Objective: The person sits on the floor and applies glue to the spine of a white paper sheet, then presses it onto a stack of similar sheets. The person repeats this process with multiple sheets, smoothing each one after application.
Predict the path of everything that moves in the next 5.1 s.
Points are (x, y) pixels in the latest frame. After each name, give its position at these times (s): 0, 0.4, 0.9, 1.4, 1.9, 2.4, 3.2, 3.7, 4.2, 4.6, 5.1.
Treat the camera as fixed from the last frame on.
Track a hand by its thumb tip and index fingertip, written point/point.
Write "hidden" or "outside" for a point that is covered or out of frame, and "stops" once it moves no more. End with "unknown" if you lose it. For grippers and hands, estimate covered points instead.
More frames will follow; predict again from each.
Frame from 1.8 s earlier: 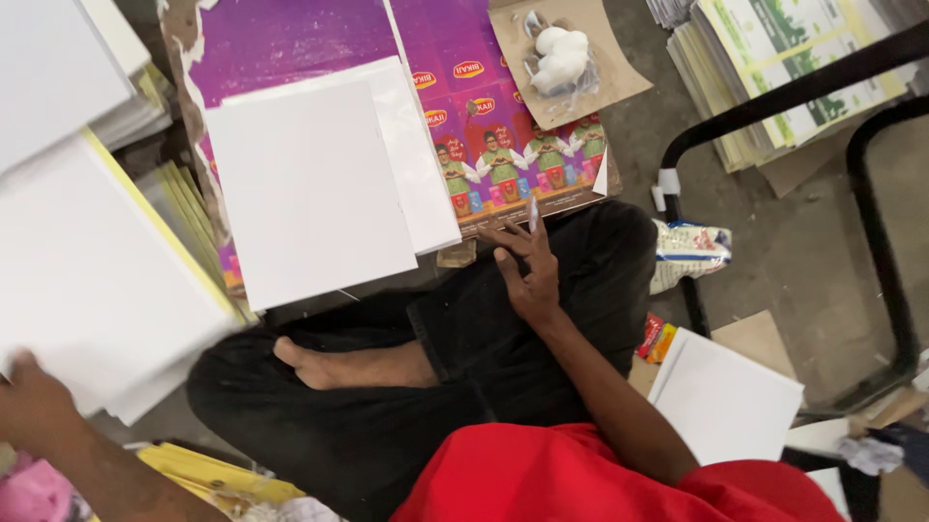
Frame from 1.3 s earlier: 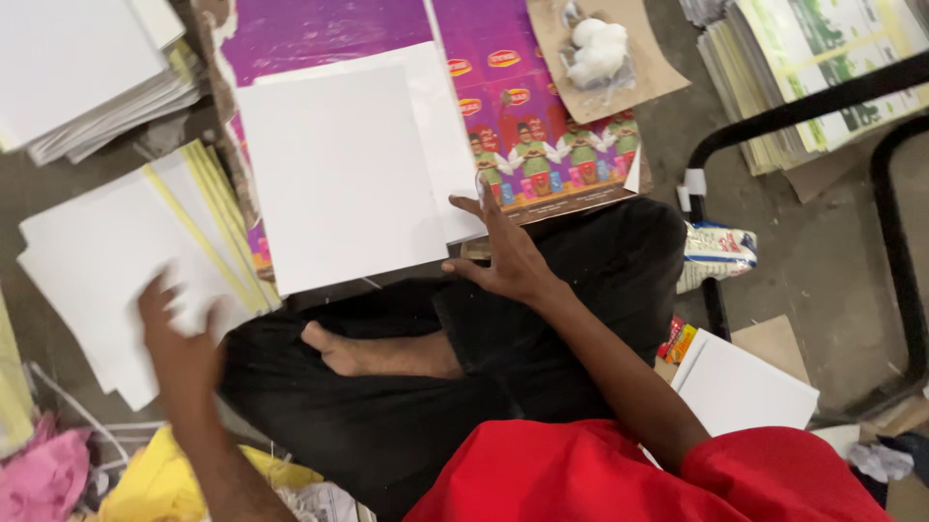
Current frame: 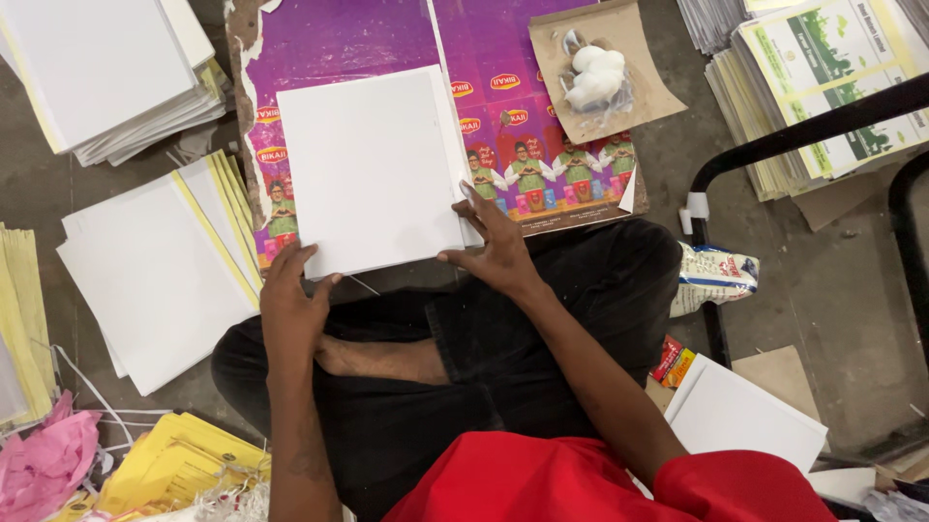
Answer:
left hand: (338, 276)/(312, 247) (337, 275)/(313, 249) (290, 253)/(276, 212) (274, 114)/(292, 74) (268, 94)/(276, 77) (258, 90)/(267, 73) (268, 101)/(277, 88) (276, 114)/(286, 92) (270, 106)/(271, 57) (357, 195)/(355, 161) (364, 267)/(319, 222)
right hand: (441, 260)/(468, 181) (439, 253)/(466, 174) (438, 251)/(460, 176) (447, 249)/(465, 174) (444, 242)/(457, 168) (438, 239)/(450, 166) (442, 247)/(442, 169) (447, 249)/(446, 170) (447, 247)/(448, 163) (448, 246)/(446, 162) (461, 245)/(458, 159)

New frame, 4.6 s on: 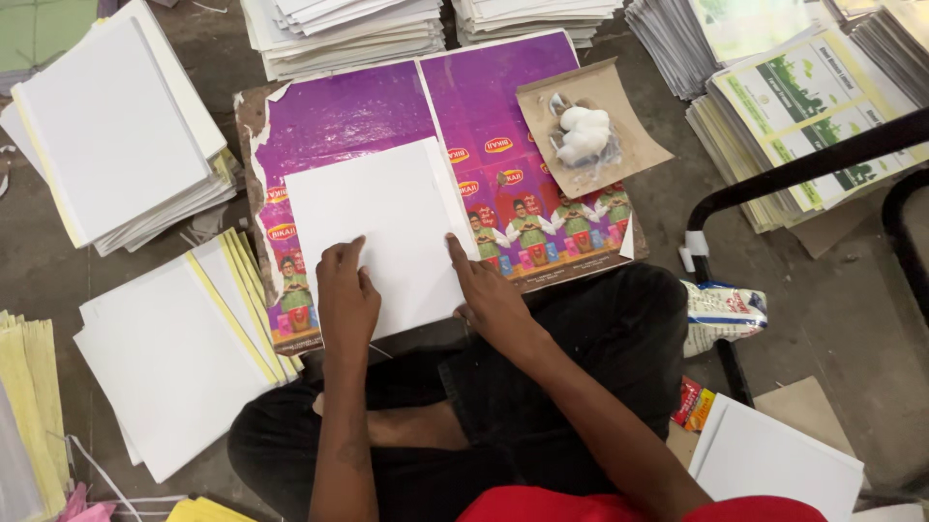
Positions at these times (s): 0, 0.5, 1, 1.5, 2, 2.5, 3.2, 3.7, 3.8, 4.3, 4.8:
left hand: (364, 271)/(361, 239) (374, 345)/(327, 303) (371, 345)/(338, 312) (369, 347)/(340, 316) (369, 347)/(342, 319) (368, 345)/(339, 322) (366, 333)/(313, 293) (411, 223)/(415, 209) (417, 223)/(416, 212) (437, 224)/(427, 205) (433, 223)/(427, 201)
right hand: (457, 315)/(452, 235) (471, 314)/(463, 232) (476, 317)/(462, 231) (477, 314)/(461, 234) (471, 310)/(462, 235) (467, 288)/(456, 232) (468, 279)/(447, 227) (469, 282)/(453, 224) (470, 283)/(453, 223) (625, 204)/(615, 159) (653, 164)/(634, 142)

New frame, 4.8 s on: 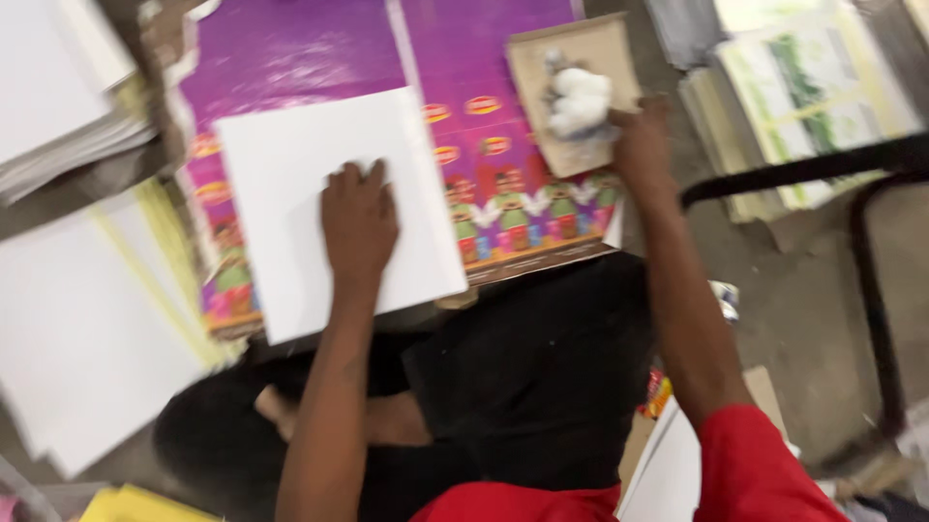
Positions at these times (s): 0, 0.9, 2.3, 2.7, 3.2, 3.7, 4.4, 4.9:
left hand: (385, 192)/(378, 166) (371, 207)/(366, 172) (421, 201)/(374, 187) (441, 214)/(372, 188) (412, 216)/(377, 190) (404, 218)/(395, 220) (410, 217)/(379, 204) (408, 221)/(384, 204)
right hand: (625, 137)/(608, 110) (431, 115)/(403, 98) (502, 278)/(475, 251) (512, 269)/(496, 236) (506, 259)/(506, 216) (494, 254)/(501, 203) (421, 210)/(447, 128) (394, 117)/(419, 73)

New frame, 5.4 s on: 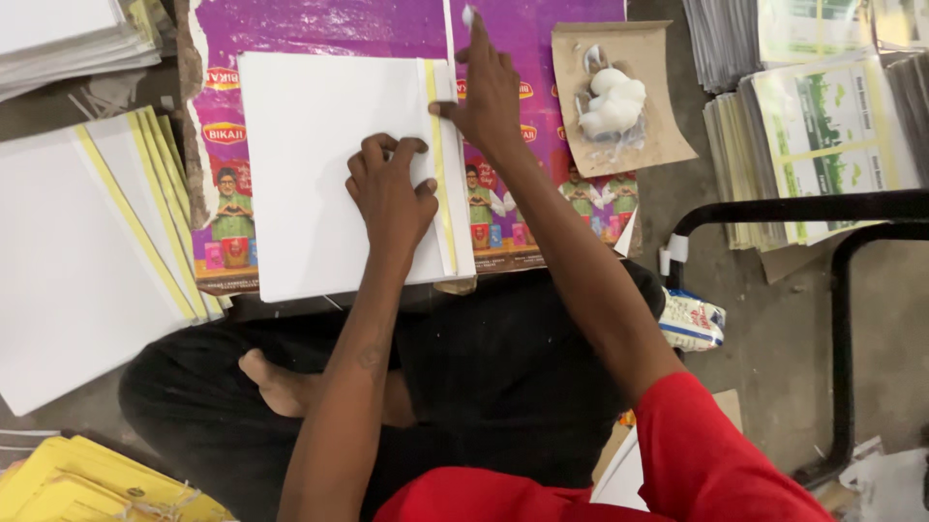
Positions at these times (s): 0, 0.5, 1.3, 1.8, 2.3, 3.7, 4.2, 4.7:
white paper sheet with yellow strip: (354, 174) (355, 182) (351, 188) (358, 189) (352, 187) (76, 276) stops
left hand: (433, 188)/(424, 152) (436, 189)/(428, 158) (409, 178)/(428, 149) (323, 214)/(245, 189) (281, 224)/(236, 208) (412, 164)/(416, 148) (401, 176)/(410, 150) (394, 181)/(402, 152)
right hand: (431, 111)/(475, 21) (449, 265)/(514, 168) (449, 309)/(455, 253) (487, 278)/(518, 228) (471, 276)/(510, 226) (466, 268)/(476, 211) (481, 126)/(466, 77) (463, 117)/(435, 91)

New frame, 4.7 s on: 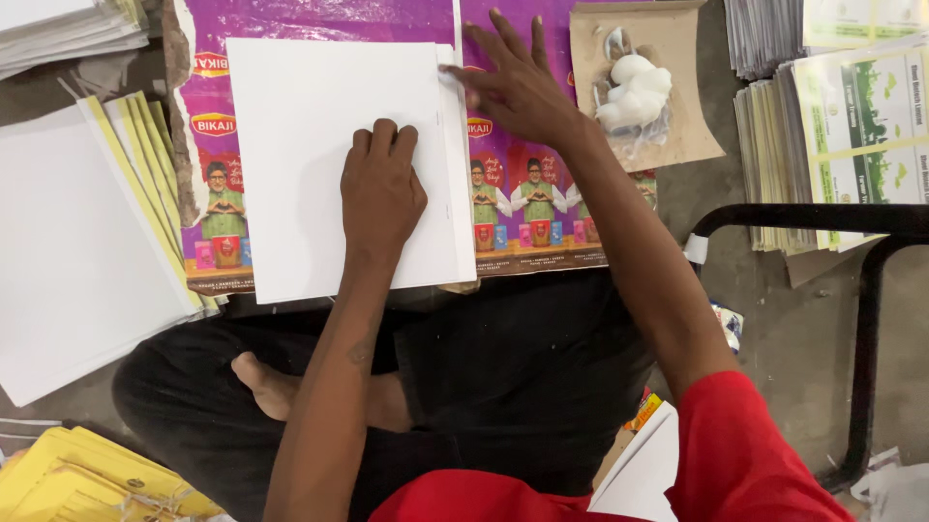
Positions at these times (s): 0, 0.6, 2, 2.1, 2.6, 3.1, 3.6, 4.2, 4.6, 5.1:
left hand: (399, 165)/(408, 135) (397, 162)/(409, 140) (473, 173)/(407, 124) (464, 171)/(405, 124) (460, 173)/(403, 130) (457, 172)/(411, 133) (450, 170)/(414, 144) (446, 168)/(417, 144) (441, 172)/(433, 118) (441, 178)/(441, 126)
right hand: (474, 99)/(445, 71) (497, 310)/(467, 268) (512, 298)/(528, 244) (521, 280)/(544, 232) (464, 212)/(499, 155) (468, 209)/(513, 148) (473, 196)/(538, 137) (442, 65)/outside (438, 40)/outside (457, 189)/(508, 106)

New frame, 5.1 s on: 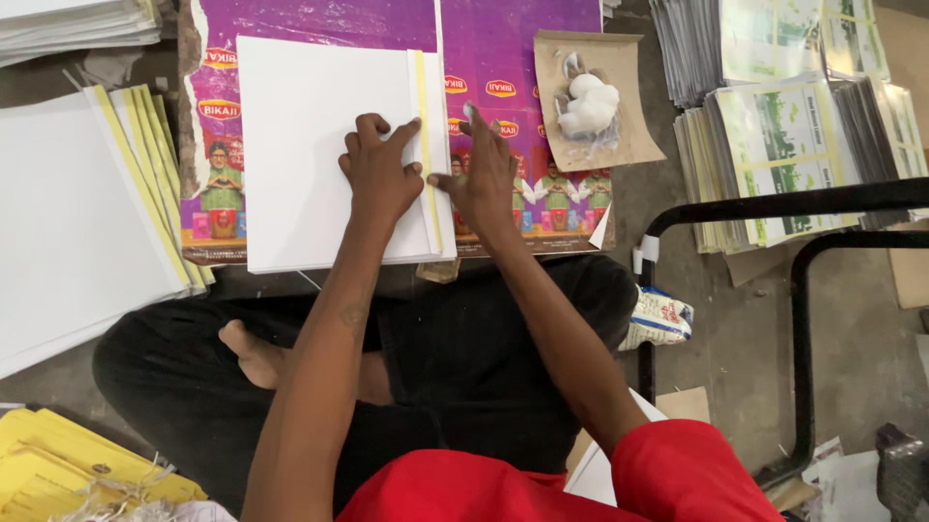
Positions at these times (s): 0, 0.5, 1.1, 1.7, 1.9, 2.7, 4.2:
white paper sheet with yellow strip: (345, 155) (343, 158) (342, 150) (345, 148) (353, 154) (54, 216) (64, 222)
left hand: (416, 172)/(416, 125) (411, 167)/(416, 125) (388, 167)/(396, 117) (381, 146)/(357, 104) (317, 172)/(229, 142) outside (379, 164)/(385, 137)
right hand: (431, 183)/(474, 106) (428, 263)/(490, 176) (421, 145)/(437, 89) (476, 155)/(476, 112) (506, 233)/(554, 186) (491, 242)/(503, 201) (476, 184)/(430, 152)

